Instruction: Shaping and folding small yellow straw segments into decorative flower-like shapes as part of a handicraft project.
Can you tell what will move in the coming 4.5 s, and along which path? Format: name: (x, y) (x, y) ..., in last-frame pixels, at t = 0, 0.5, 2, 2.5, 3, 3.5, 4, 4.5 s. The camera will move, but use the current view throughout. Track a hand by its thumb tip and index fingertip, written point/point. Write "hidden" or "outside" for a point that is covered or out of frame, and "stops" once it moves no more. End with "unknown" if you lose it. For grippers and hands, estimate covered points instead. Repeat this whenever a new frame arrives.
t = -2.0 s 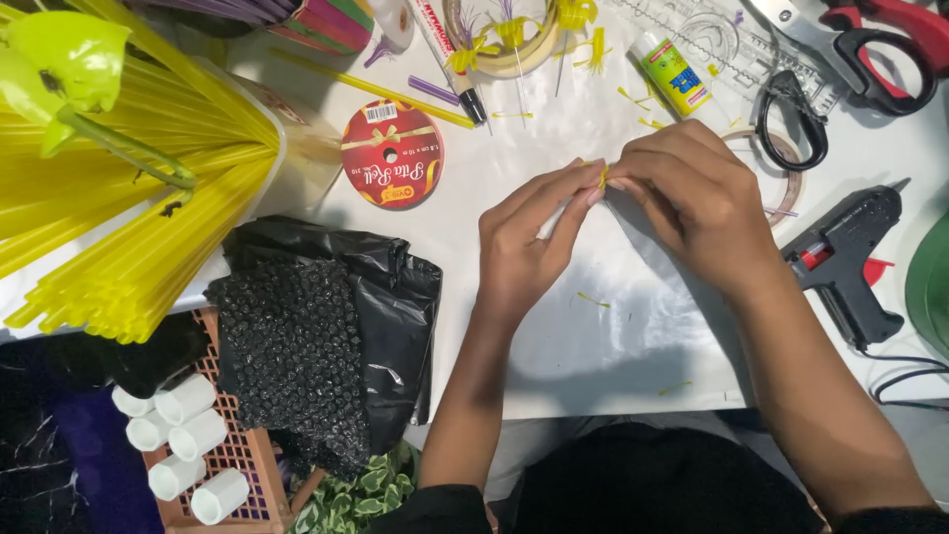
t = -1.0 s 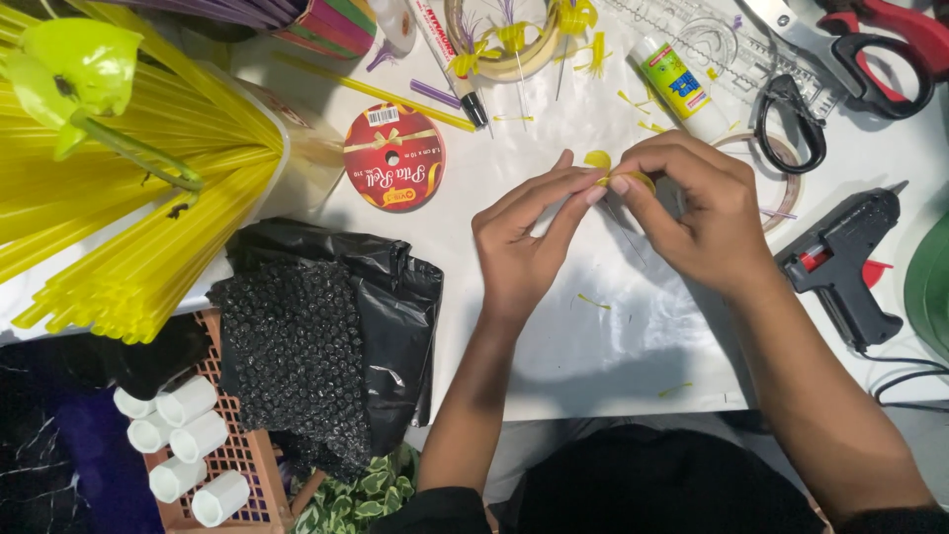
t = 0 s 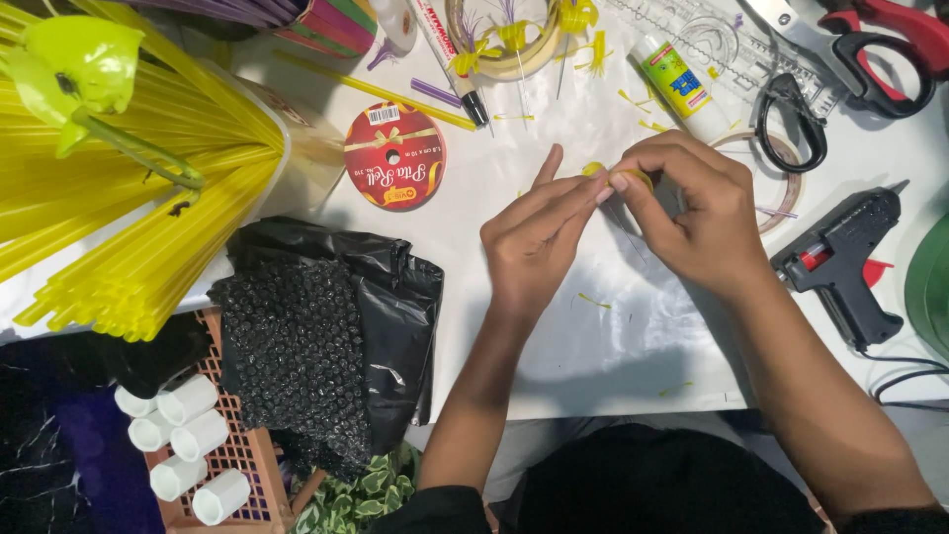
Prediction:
curved yellow straw petal: (593, 169) (602, 166) (608, 165) (606, 159) stops

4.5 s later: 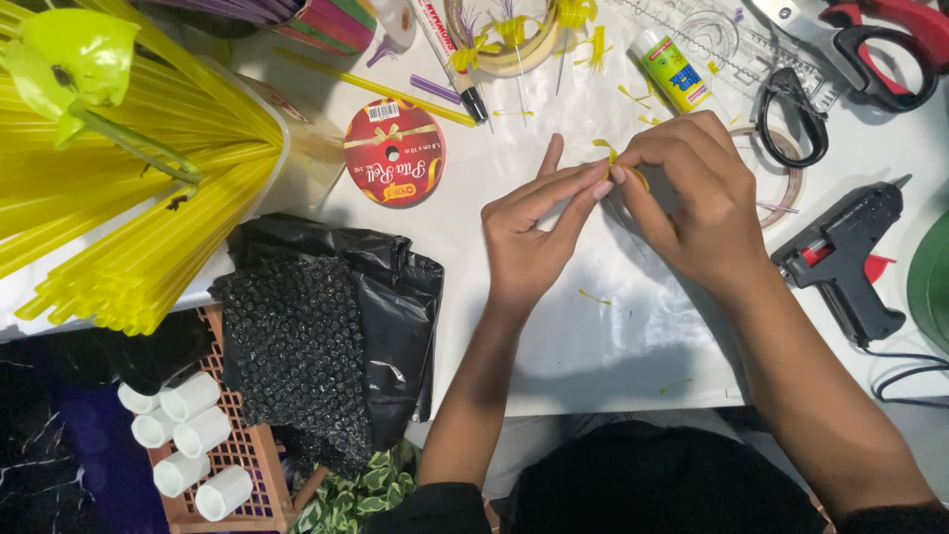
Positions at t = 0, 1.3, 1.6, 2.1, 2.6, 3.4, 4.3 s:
right hand: (616, 160)/(619, 160) (621, 159)/(622, 170) (622, 160)/(626, 168) (625, 159)/(629, 167) (621, 159)/(629, 167) (626, 162)/(632, 175) (624, 159)/(631, 167)

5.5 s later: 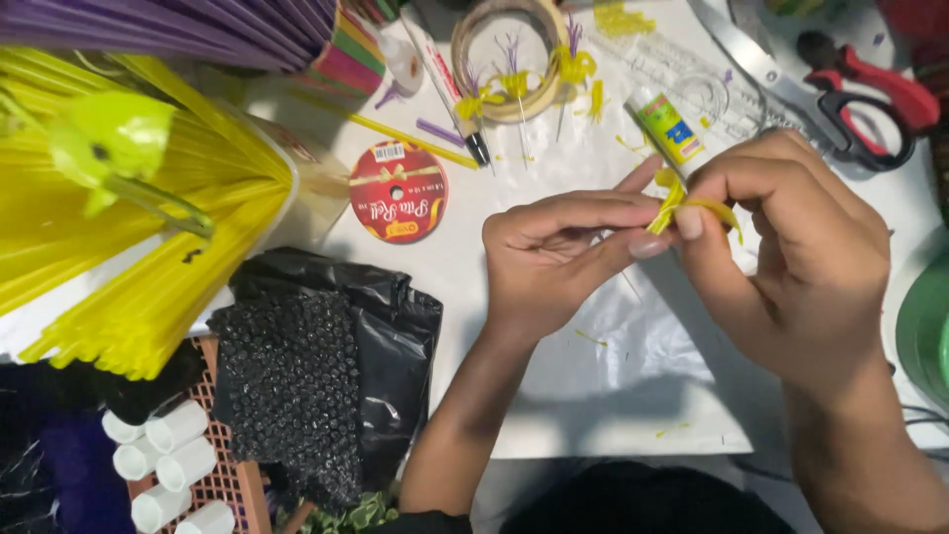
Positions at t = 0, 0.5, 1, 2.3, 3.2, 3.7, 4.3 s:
curved yellow straw petal: (669, 196) (701, 170) (724, 176) (731, 165) (708, 159) (705, 150) (709, 145)
long curved yellow straw petal: (715, 209) (776, 203) (797, 207) (789, 199) (769, 190) (778, 193) (780, 188)
left hand: (657, 244)/(648, 214) (675, 234)/(664, 200) (687, 233)/(688, 204) (690, 225)/(700, 199) (677, 215)/(681, 183) (679, 210)/(677, 178) (677, 207)/(680, 181)
right hand: (686, 196)/(699, 203) (731, 201)/(739, 196) (747, 206)/(753, 196) (751, 186)/(764, 186) (730, 176)/(753, 165) (736, 161)/(751, 160) (737, 169)/(741, 161)

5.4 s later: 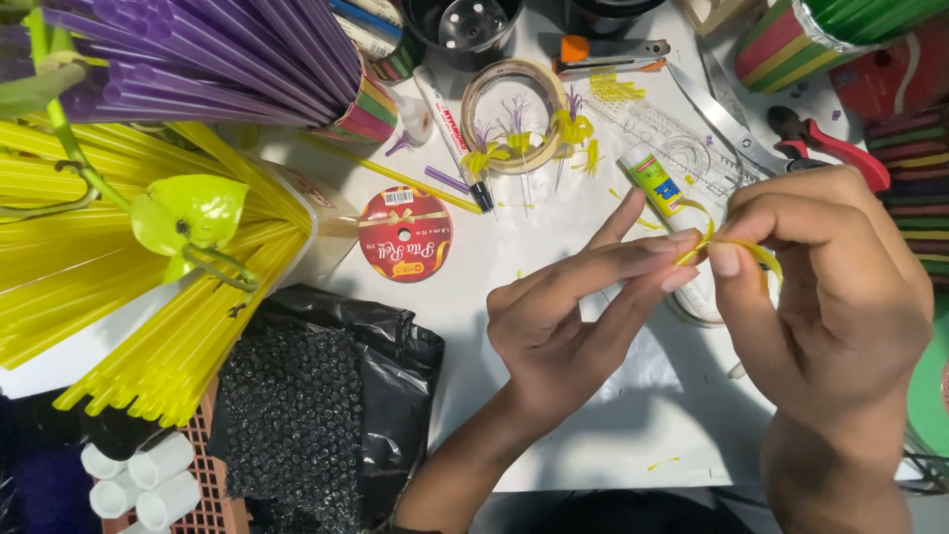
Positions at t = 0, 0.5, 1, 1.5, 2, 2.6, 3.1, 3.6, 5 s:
left hand: (681, 277)/(667, 247) (684, 281)/(668, 252) (689, 282)/(667, 259) (685, 276)/(663, 259) (680, 275)/(665, 257) (675, 276)/(663, 251) (682, 276)/(667, 256) (672, 269)/(661, 253) (664, 265)/(670, 235)
right hand: (722, 231)/(735, 227) (725, 232)/(732, 231) (722, 238)/(731, 233) (716, 240)/(723, 235) (714, 234)/(720, 230) (717, 242)/(718, 234) (715, 240)/(722, 232) (713, 248)/(716, 239) (707, 232)/(715, 232)

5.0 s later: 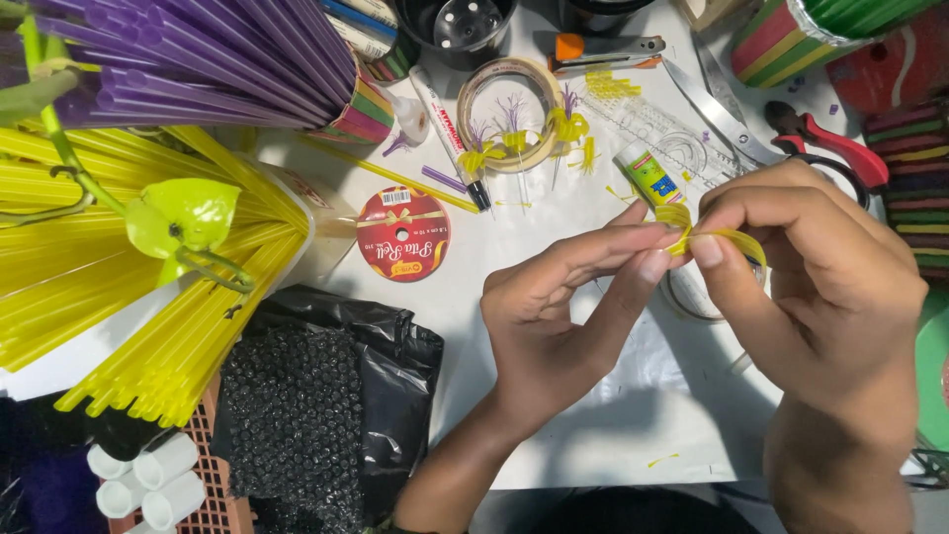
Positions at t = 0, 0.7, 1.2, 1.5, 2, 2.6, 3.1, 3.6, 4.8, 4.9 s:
curved yellow straw petal: (675, 224) (667, 214) (651, 210) (654, 208) (632, 211) (568, 276) stops
long curved yellow straw petal: (740, 242) (732, 229) (716, 220) (724, 218) (773, 220) (659, 229) (585, 304) (560, 330) (722, 393) hidden
curved yellow straw petal: hidden hidden hidden hidden hidden hidden (535, 326) (549, 339) (627, 383) (645, 405)
left hand: (656, 262)/(663, 232) (657, 263)/(657, 230) (647, 251)/(645, 224) (654, 257)/(650, 230) (605, 229)/(608, 214) (565, 300)/(571, 291) (512, 297)/(500, 276) (568, 350)/(545, 304) (599, 409)/(583, 406) (616, 429)/(599, 417)
right hand: (701, 228)/(709, 228) (692, 221)/(696, 224) (680, 217)/(686, 221) (683, 210)/(686, 221) (721, 204)/(740, 203) (644, 227)/(648, 224) (589, 316)/(571, 302) (571, 355)/(558, 342) (659, 390)/(671, 381) (700, 414)/(705, 408)

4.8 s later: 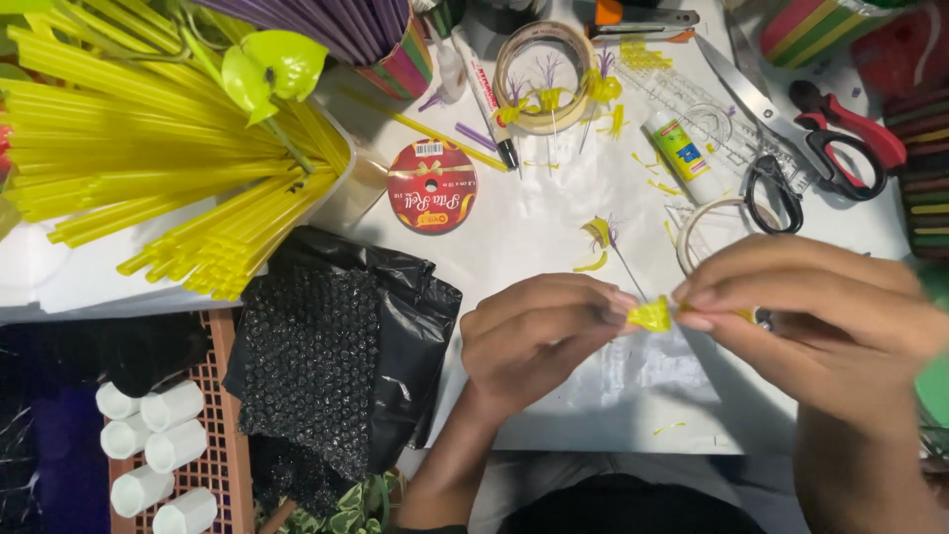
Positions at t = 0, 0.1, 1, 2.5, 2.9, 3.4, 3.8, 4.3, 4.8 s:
long curved yellow straw petal: (744, 314) hidden hidden (685, 225) (684, 220) (682, 215) stops
curved yellow straw petal: (649, 314) (670, 324) (688, 203) (638, 222) (638, 219) (635, 220) (635, 221) (633, 209) (630, 207)
left hand: (625, 326)/(612, 318) (643, 337)/(630, 317) (686, 245)/(673, 216) (616, 241)/(621, 225) (615, 236)/(623, 221) (617, 232)/(621, 227) (613, 228)/(623, 226) (613, 227)/(622, 219) (614, 226)/(621, 218)
right hand: (683, 315)/(696, 304) (722, 335)/(730, 321) (729, 235)/(714, 212) (648, 230)/(668, 191) (648, 230)/(666, 198) (640, 212)/(661, 186) (646, 205)/(660, 188) stops

